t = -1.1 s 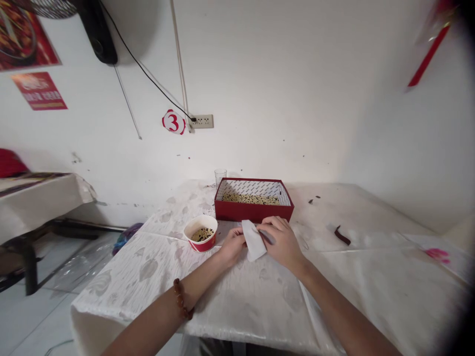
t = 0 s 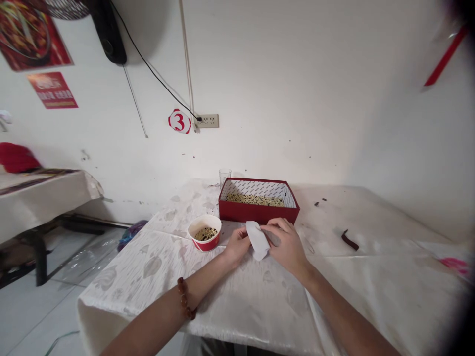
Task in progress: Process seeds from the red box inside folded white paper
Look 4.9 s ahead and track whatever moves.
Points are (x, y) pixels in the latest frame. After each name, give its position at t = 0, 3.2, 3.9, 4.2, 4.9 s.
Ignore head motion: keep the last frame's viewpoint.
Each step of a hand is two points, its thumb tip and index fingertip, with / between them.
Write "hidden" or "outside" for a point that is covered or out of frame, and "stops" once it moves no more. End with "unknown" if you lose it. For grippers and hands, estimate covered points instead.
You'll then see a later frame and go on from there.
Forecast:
folded white paper: (258, 240) (251, 244) (260, 242) (266, 248) (266, 248)
left hand: (265, 235)/(264, 234) (245, 220)/(252, 222) (270, 267)/(261, 269) (272, 297)/(269, 300) (288, 285)/(285, 288)
right hand: (268, 235)/(259, 229) (215, 215)/(215, 215) unknown

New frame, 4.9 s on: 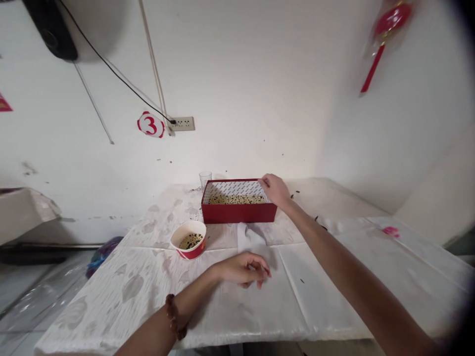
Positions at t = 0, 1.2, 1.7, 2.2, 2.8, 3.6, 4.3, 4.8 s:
dark reddish-brown dried pod: (323, 226) (246, 232) (249, 237) stops
left hand: (273, 277)/(271, 280) (253, 238)/(253, 225) (256, 241)/(251, 230) (251, 234)/(252, 226) (247, 231)/(244, 228) (249, 232)/(245, 231) (251, 236)/(246, 230) (252, 236)/(248, 230)
right hand: (263, 183)/(264, 186) (252, 231)/(250, 235) (249, 234)/(248, 234) (251, 231)/(252, 230) stops

